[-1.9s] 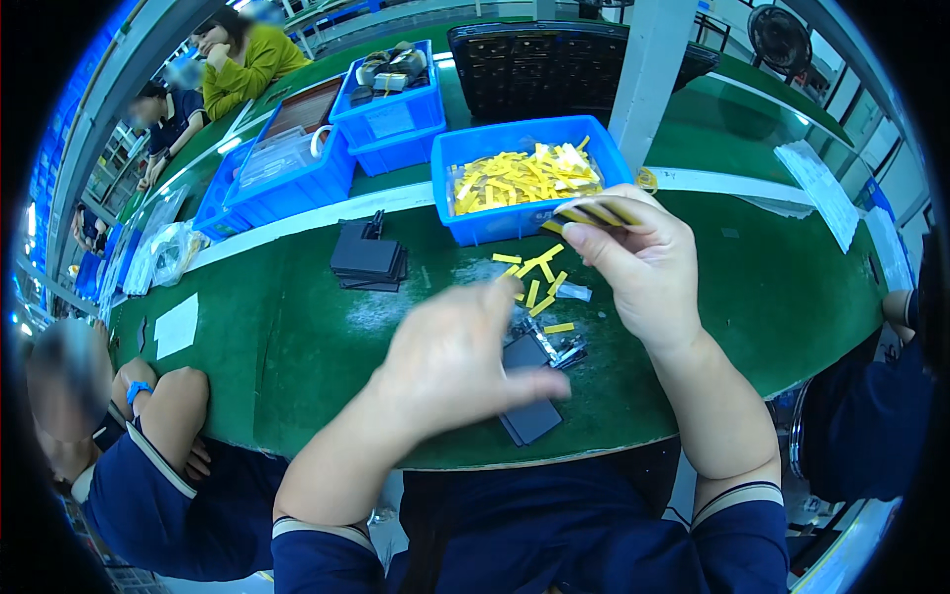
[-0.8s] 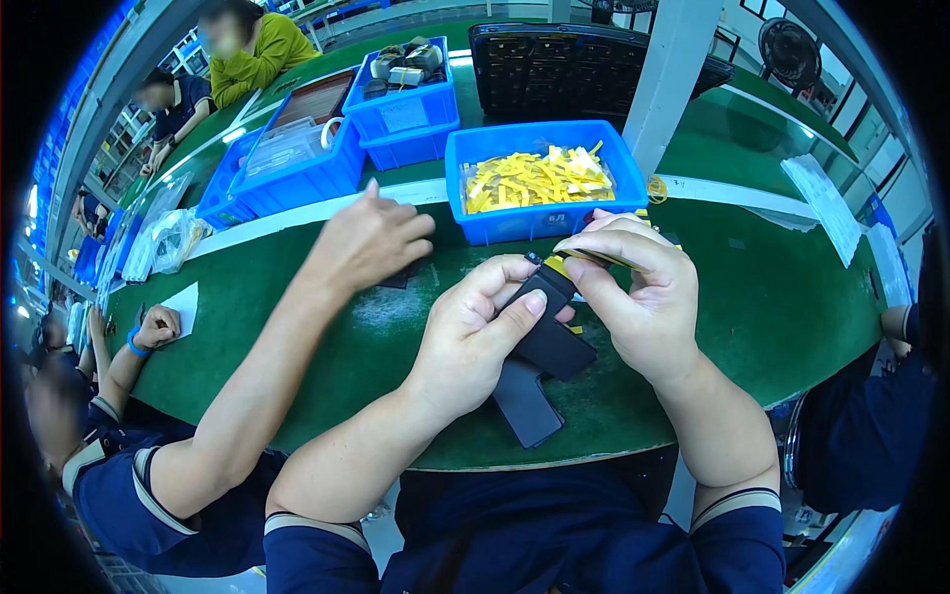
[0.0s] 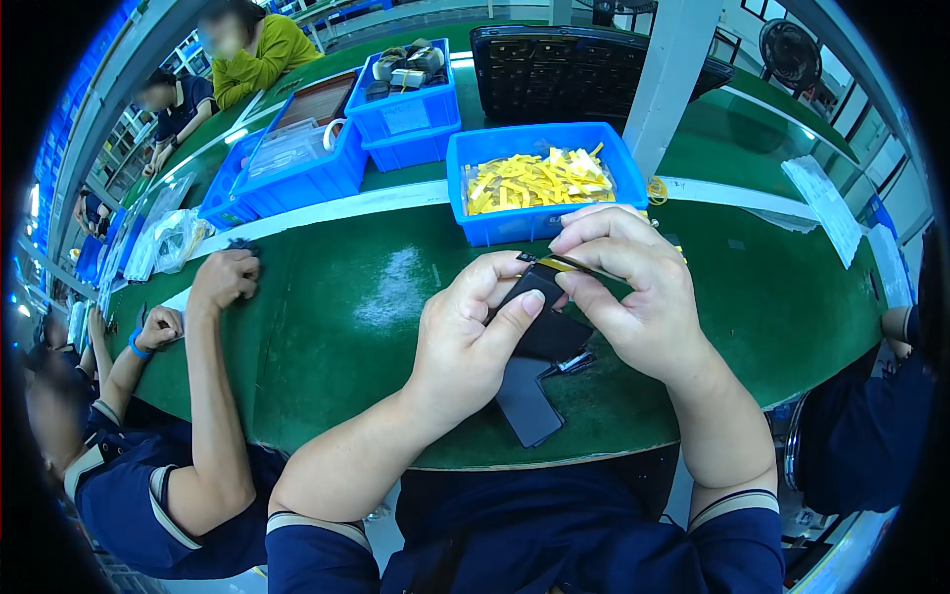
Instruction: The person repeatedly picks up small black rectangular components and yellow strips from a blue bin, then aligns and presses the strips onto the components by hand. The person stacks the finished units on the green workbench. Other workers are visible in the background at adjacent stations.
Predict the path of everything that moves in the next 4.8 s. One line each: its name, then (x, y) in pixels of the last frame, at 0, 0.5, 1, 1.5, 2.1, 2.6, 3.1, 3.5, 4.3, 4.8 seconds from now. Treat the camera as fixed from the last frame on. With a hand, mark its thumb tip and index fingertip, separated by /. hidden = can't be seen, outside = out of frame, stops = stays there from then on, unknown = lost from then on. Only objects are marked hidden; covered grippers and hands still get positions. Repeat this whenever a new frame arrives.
black L-shaped component: (545, 318) (538, 326) (534, 297) (536, 297) (543, 314) (548, 316) (544, 315) (534, 299) (471, 258) (422, 267)
yellow and black striped tape sheet: (579, 267) (640, 192) (539, 230) (541, 230) (557, 247) (556, 246) (550, 242) (551, 236) (472, 186) (480, 192)
left hand: (534, 299)/(533, 271) (538, 303)/(544, 284) (528, 281)/(523, 259) (526, 282)/(518, 257) (538, 287)/(533, 269) (535, 288)/(532, 272) (533, 291)/(526, 271) (541, 300)/(529, 276) (459, 226)/(457, 223) (461, 243)/(463, 229)
right hand: (568, 287)/(572, 267) (622, 218)/(630, 207) (593, 254)/(598, 229) (587, 252)/(581, 240) (586, 272)/(595, 269) (587, 280)/(571, 250) (579, 274)/(573, 239) (565, 293)/(569, 268) (578, 257)/(595, 193) (548, 268)/(541, 249)

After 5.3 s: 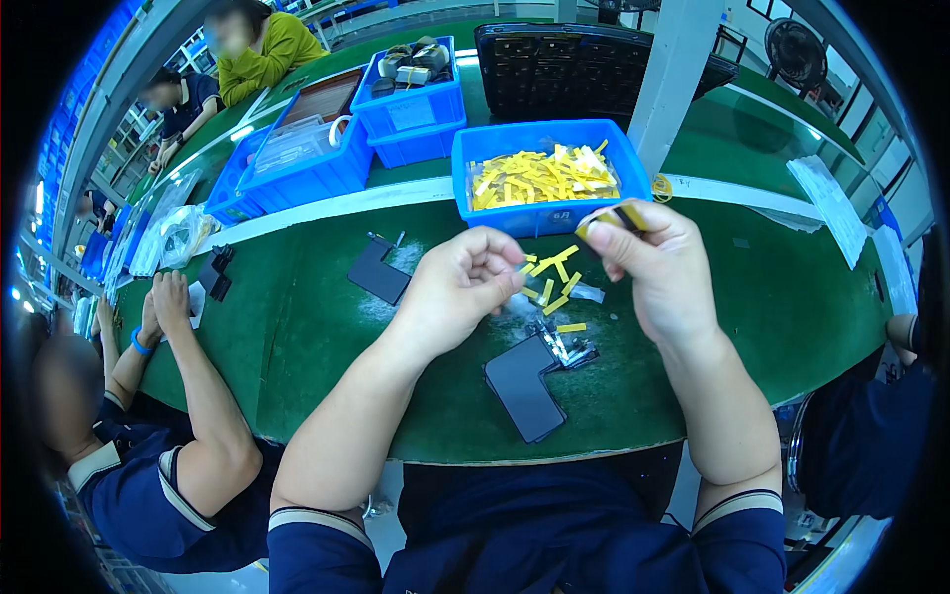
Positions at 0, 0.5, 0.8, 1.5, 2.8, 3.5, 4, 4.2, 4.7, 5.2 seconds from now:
black L-shaped component: (522, 383) (536, 383) (537, 332) (548, 324) (546, 309) (537, 290) (545, 293) (544, 294) (549, 309) (542, 293)
yellow and black striped tape sheet: (613, 221) (598, 239) (582, 261) (574, 264) (567, 249) (540, 231) (545, 238) (544, 237) (554, 249) (544, 236)
left hand: (526, 288)/(519, 259) (550, 418)/(540, 309) (543, 304)/(536, 274) (545, 302)/(543, 280) (532, 283)/(530, 254) (526, 280)/(516, 255) (532, 283)/(524, 262) (528, 282)/(524, 262) (530, 288)/(533, 260) (528, 281)/(522, 260)
right hand: (589, 231)/(581, 221) (573, 252)/(572, 233) (565, 276)/(562, 259) (566, 274)/(566, 258) (569, 279)/(575, 277) (590, 243)/(584, 227) (590, 247)/(589, 241) (581, 253)/(585, 247) (583, 267)/(567, 236) (578, 274)/(583, 229)

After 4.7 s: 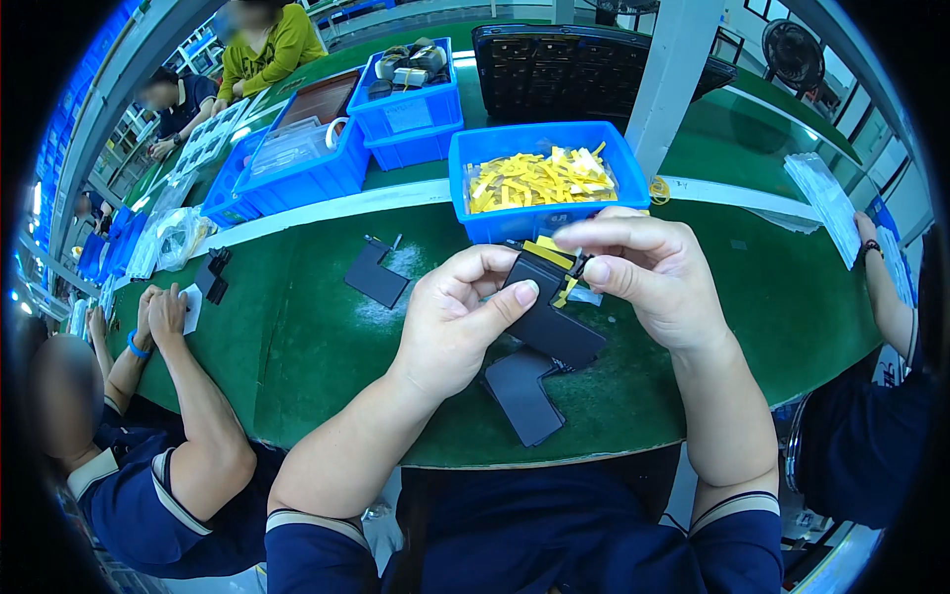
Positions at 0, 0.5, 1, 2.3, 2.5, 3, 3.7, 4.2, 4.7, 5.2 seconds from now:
black L-shaped component: (548, 312) (540, 295) (538, 294) (557, 323) (552, 322) (374, 264) stops
black L-shaped component: (521, 392) (521, 392) (521, 392) (521, 392) (521, 392) (521, 392) (521, 392) (537, 382) (541, 325) (542, 325)
yellow and black striped tape sheet: (552, 251) (543, 238) (555, 258) (605, 287) (610, 272) (581, 263) (584, 241) (569, 243) (559, 266) (558, 264)
left hand: (528, 290)/(531, 263) (527, 284)/(521, 262) (544, 302)/(539, 282) (548, 325)/(550, 301) (544, 320)/(545, 296) (362, 229)/(349, 223) (516, 288)/(512, 263) (546, 424)/(526, 335) (534, 303)/(537, 286) (534, 303)/(538, 276)
right hand: (583, 270)/(566, 238) (577, 276)/(582, 231) (568, 289)/(574, 278) (592, 307)/(579, 295) (579, 288)/(572, 284) (581, 250)/(579, 238) (583, 237)/(583, 228) (572, 250)/(573, 237) (569, 271)/(564, 258) (575, 269)/(568, 260)

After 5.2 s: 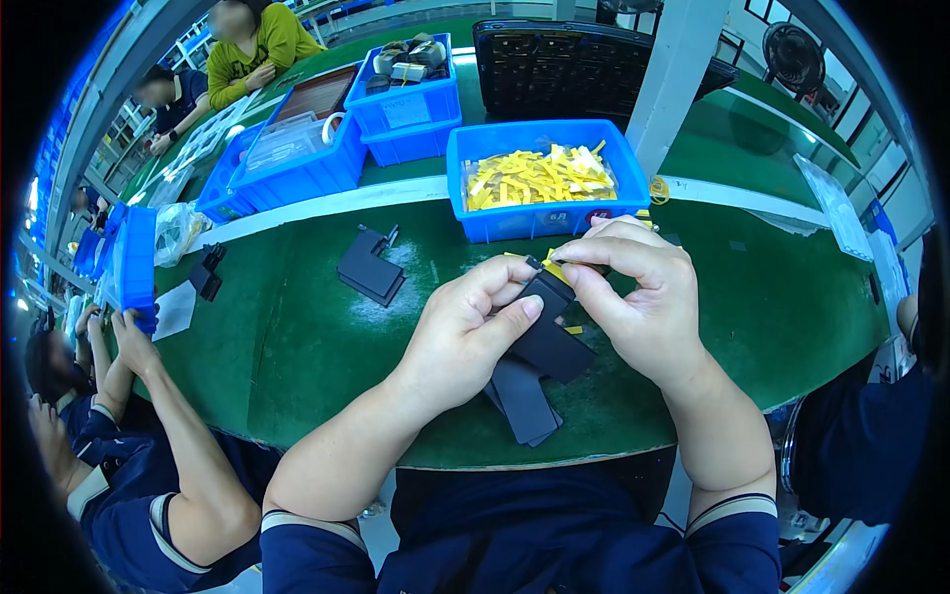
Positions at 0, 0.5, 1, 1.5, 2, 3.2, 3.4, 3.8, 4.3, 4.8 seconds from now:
black L-shaped component: (545, 330) (548, 329) (535, 321) (544, 313) (537, 294) (544, 301) (550, 315) (553, 321) (539, 295) (545, 302)
yellow and black striped tape sheet: (558, 264) (576, 268) (551, 264) (557, 267) (544, 255) (543, 253) (549, 262) (551, 263) (535, 247) (547, 273)
left hand: (533, 304)/(538, 276) (538, 306)/(540, 284) (519, 287)/(528, 269) (526, 290)/(526, 270) (526, 287)/(514, 259) (523, 289)/(512, 264) (528, 298)/(527, 271) (531, 302)/(534, 269) (528, 288)/(516, 265) (538, 308)/(538, 284)
right hand: (576, 270)/(569, 260) (560, 280)/(559, 260) (575, 281)/(576, 258) (565, 287)/(561, 272) (589, 246)/(591, 236) (586, 252)/(586, 248) (586, 260)/(588, 256) (583, 272)/(571, 251) (561, 293)/(563, 258) (567, 297)/(575, 283)

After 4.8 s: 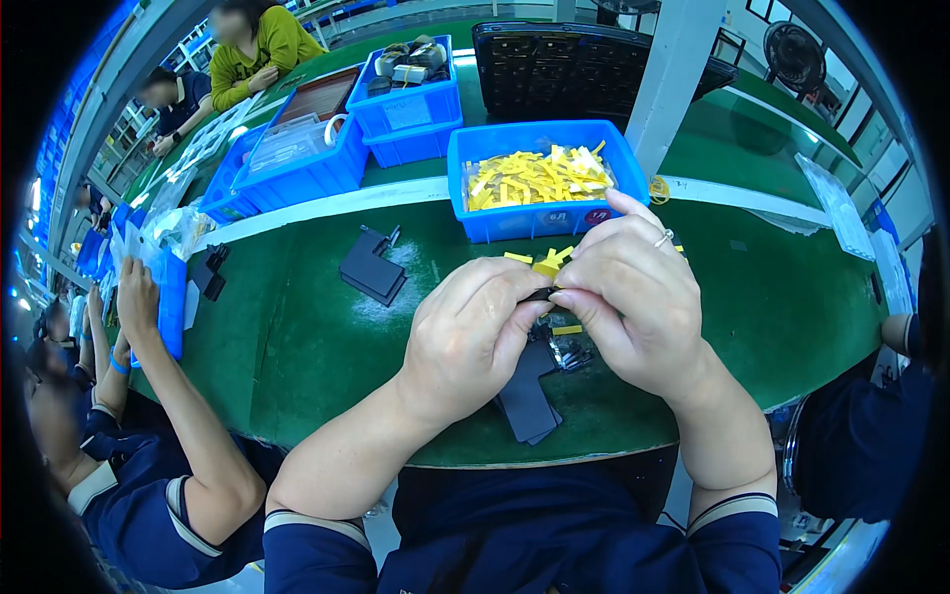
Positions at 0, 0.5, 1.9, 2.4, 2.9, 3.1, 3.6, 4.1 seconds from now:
black L-shaped component: (543, 300) (557, 305) (557, 324) (376, 248) (372, 265) stops
black L-shaped component: (525, 394) (525, 394) (525, 394) (525, 394) (525, 394) (525, 394) (540, 385) (536, 324)
yellow and black striped tape sheet: (546, 272) (551, 272) (579, 309) (581, 247) (545, 275) (562, 248) (564, 239) (546, 269)
left hand: (538, 307)/(537, 282) (541, 310)/(525, 279) (551, 325)/(553, 304) (363, 214)/(356, 205) (535, 290)/(534, 256) (519, 265)/(514, 249) (547, 431)/(533, 316) (532, 299)/(537, 288)
right hand: (566, 295)/(574, 282) (583, 269)/(586, 221) (588, 304)/(579, 295) (590, 248)/(588, 239) (551, 274)/(549, 267) (569, 250)/(569, 245) (578, 242)/(576, 232) (564, 276)/(557, 261)

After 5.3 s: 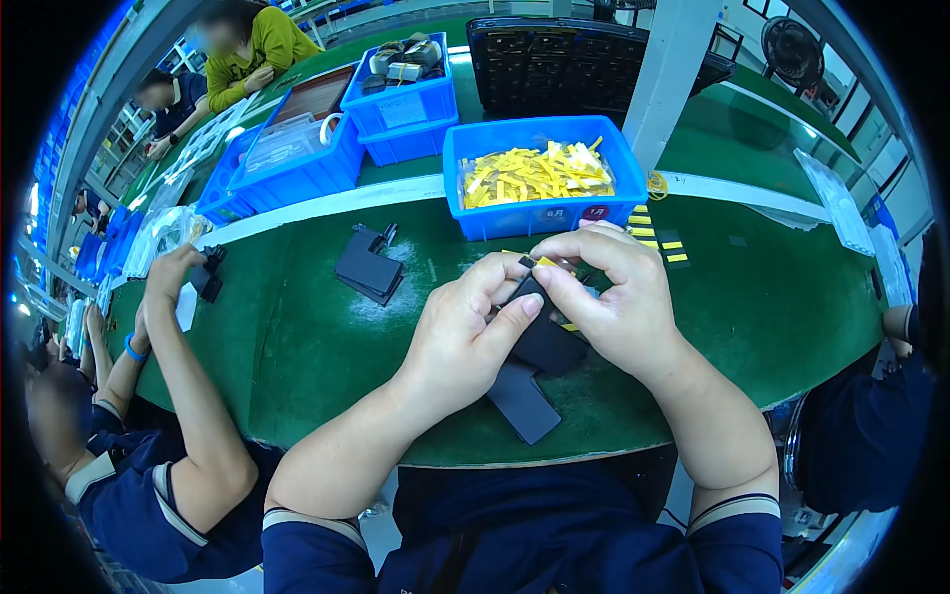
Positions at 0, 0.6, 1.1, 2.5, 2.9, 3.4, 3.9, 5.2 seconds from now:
black L-shaped component: (540, 324) (523, 319) (513, 304) (540, 313) (539, 301) (535, 296) (538, 297) (544, 318)
yellow and black striped tape sheet: (546, 266) (541, 272) (523, 246) (541, 273) (535, 258) (530, 253) (529, 252) (552, 281)
left hand: (533, 301)/(533, 278) (516, 296)/(514, 278) (500, 272)/(500, 259) (541, 302)/(542, 254) (524, 287)/(524, 263) (521, 282)/(517, 258) (520, 283)/(516, 257) (541, 314)/(534, 278)
right hand: (545, 278)/(548, 259) (568, 277)/(578, 264) (594, 282)/(598, 277) (546, 298)/(558, 244) (587, 238)/(587, 216) (582, 243)/(572, 231) (572, 255)/(577, 244) (569, 288)/(568, 277)

